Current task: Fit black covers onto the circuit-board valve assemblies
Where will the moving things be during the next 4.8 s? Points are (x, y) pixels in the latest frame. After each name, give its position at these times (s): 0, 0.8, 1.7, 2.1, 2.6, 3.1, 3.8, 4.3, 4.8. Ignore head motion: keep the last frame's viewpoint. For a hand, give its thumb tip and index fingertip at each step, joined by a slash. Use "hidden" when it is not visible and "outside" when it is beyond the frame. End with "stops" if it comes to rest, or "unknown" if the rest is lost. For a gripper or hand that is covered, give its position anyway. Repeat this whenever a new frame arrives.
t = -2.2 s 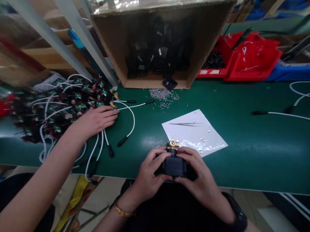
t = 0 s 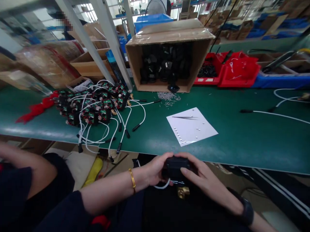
black-covered valve assembly with brass fitting and white cable: (176, 169) (185, 176) (185, 181) (184, 180) stops
left hand: (172, 152)/(179, 162) (184, 179)/(184, 167) (182, 184)/(185, 169) (181, 182)/(184, 169) (180, 180)/(183, 167) (177, 178)/(181, 167) (178, 173)/(179, 168) (177, 176)/(181, 171) (177, 181)/(181, 169)
right hand: (181, 166)/(176, 156) (191, 179)/(184, 165) (190, 181)/(185, 171) (189, 181)/(183, 171) (189, 179)/(183, 170) (188, 178)/(183, 168) (187, 174)/(181, 167) (185, 176)/(181, 168) (189, 184)/(182, 169)

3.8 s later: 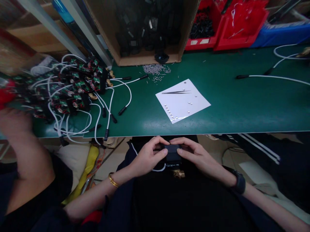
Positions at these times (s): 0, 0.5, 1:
left hand: (168, 153)/(170, 147) (168, 155)/(172, 150) (168, 160)/(172, 148)
right hand: (178, 152)/(172, 146) (177, 154)/(171, 147) (180, 162)/(173, 148)

